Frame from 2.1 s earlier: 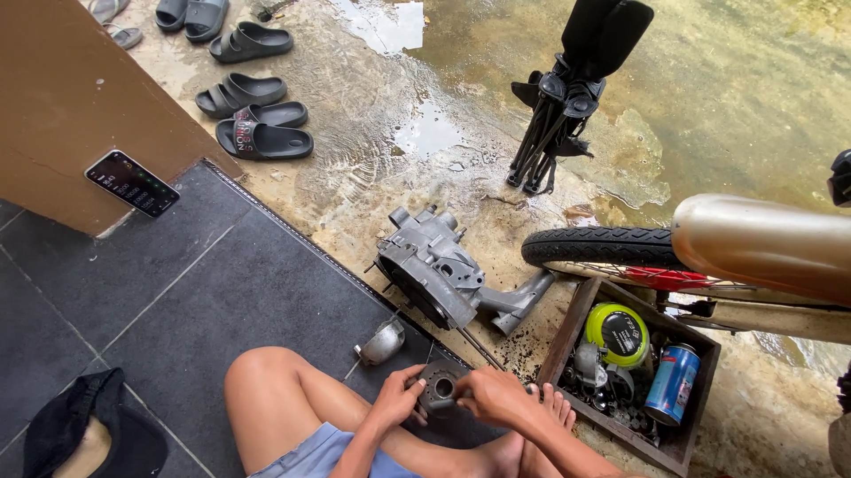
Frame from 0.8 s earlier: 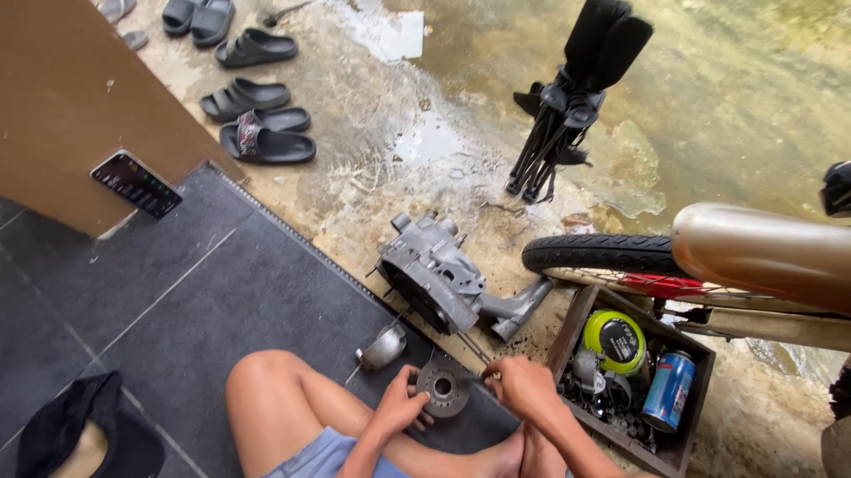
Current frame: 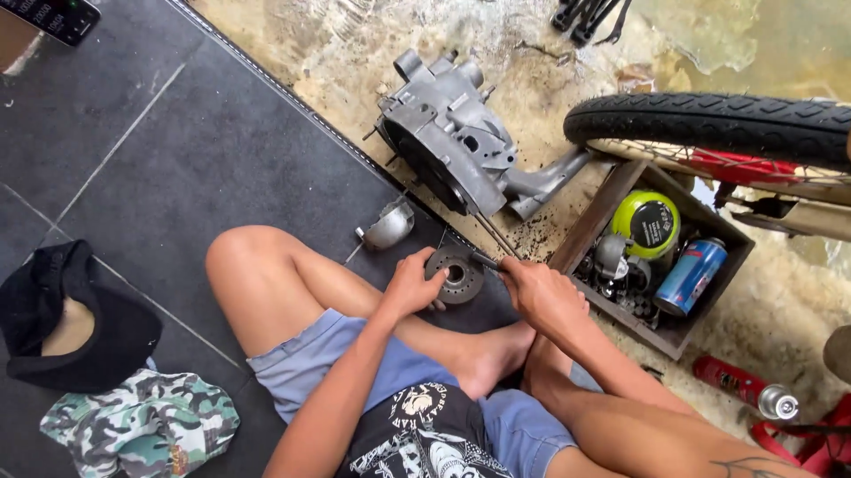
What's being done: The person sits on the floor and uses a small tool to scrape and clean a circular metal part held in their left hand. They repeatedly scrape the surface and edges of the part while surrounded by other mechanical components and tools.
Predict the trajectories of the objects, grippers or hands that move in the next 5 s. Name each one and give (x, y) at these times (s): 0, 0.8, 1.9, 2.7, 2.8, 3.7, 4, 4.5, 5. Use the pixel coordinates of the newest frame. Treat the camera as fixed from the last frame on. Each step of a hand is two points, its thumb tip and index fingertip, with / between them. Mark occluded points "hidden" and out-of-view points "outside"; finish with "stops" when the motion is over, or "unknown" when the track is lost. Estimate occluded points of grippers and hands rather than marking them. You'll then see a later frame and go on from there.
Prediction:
thin metal scraping tool: (495, 264) (481, 285) (482, 272) (493, 279) (485, 287) (489, 288) (498, 275) (496, 280) (501, 275)
left hand: (448, 270)/(441, 253) (449, 271)/(446, 261) (449, 269)/(447, 258) (456, 274)/(447, 255) (455, 273)/(447, 254) (463, 273)/(446, 250) (462, 275)/(450, 256) (461, 278)/(447, 261) (452, 271)/(450, 269)
right hand: (506, 280)/(504, 277) (494, 295)/(491, 292) (494, 278)/(493, 278) (498, 288)/(494, 285) (492, 293)/(488, 291) (498, 296)/(492, 293) (509, 283)/(499, 280) (507, 286)/(501, 284) (509, 285)/(507, 277)

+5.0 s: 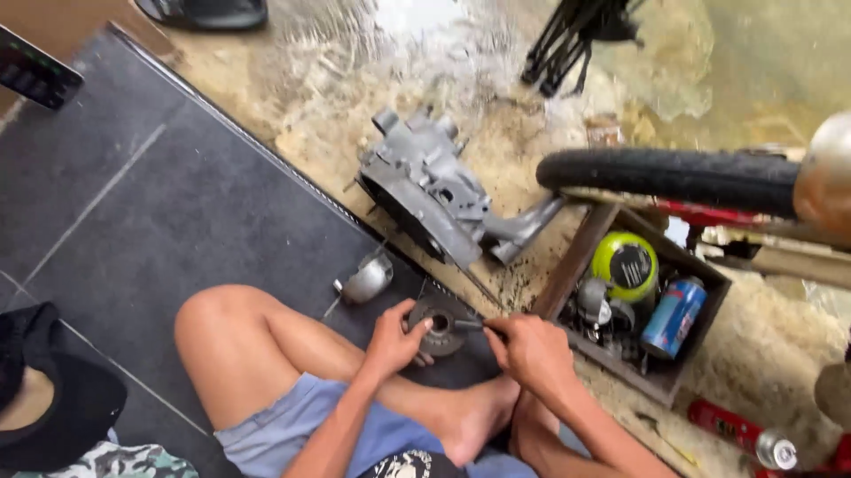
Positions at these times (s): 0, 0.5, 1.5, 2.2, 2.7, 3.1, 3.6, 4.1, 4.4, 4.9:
thin metal scraping tool: (480, 325) (472, 328) (470, 333) (481, 320) (473, 326) (460, 353) (464, 344) (476, 335) (462, 344) (467, 334)
right hand: (488, 335)/(487, 327) (479, 337)/(477, 328) (478, 342)/(471, 336) (479, 324)/(475, 321) (471, 328)/(469, 330) (467, 356)/(458, 353) (468, 352)/(464, 343) (476, 341)/(471, 342) (469, 352)/(462, 346) (470, 344)/(467, 343)

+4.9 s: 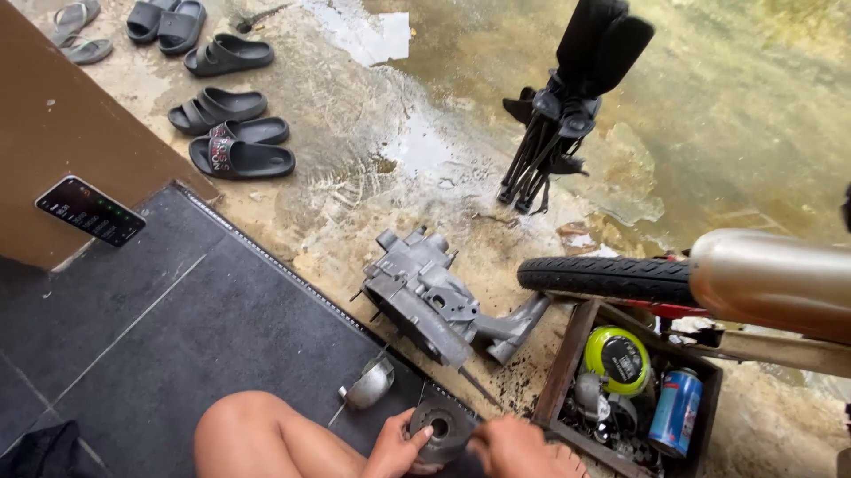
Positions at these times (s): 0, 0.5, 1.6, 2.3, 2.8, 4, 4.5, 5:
thin metal scraping tool: (465, 439) (466, 445) (459, 461) (456, 449) (462, 443) (460, 455) stops
right hand: (469, 450)/(466, 450) (464, 446)/(475, 457) (459, 466)/(464, 469) (460, 451)/(465, 454) (465, 450)/(470, 456) (460, 456)/(473, 466) (460, 454)/(469, 457) (465, 455)/(469, 455)

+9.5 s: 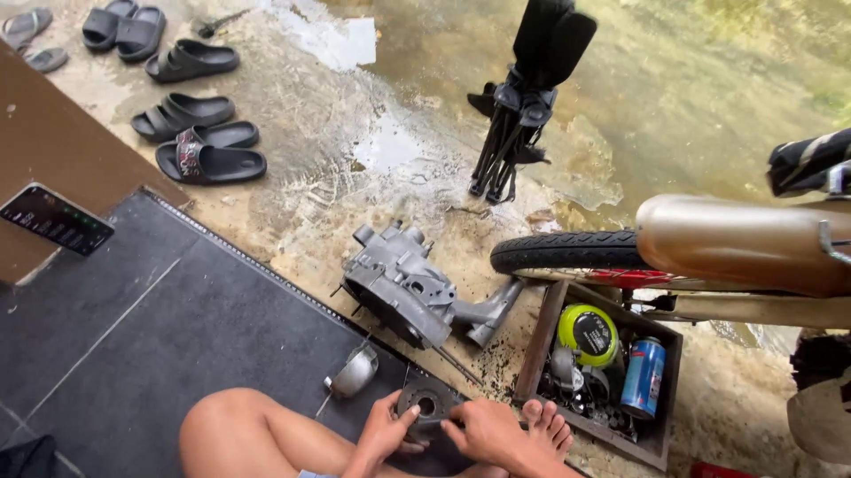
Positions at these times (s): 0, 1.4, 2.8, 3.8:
thin metal scraping tool: (441, 421) (461, 392) (456, 399) (451, 401)
left hand: (419, 406)/(420, 398) (414, 407)/(403, 421) (418, 407)/(412, 410) (416, 408)/(411, 408)
right hand: (443, 424)/(457, 432) (461, 392)/(483, 409) (453, 400)/(470, 413) (450, 404)/(463, 414)

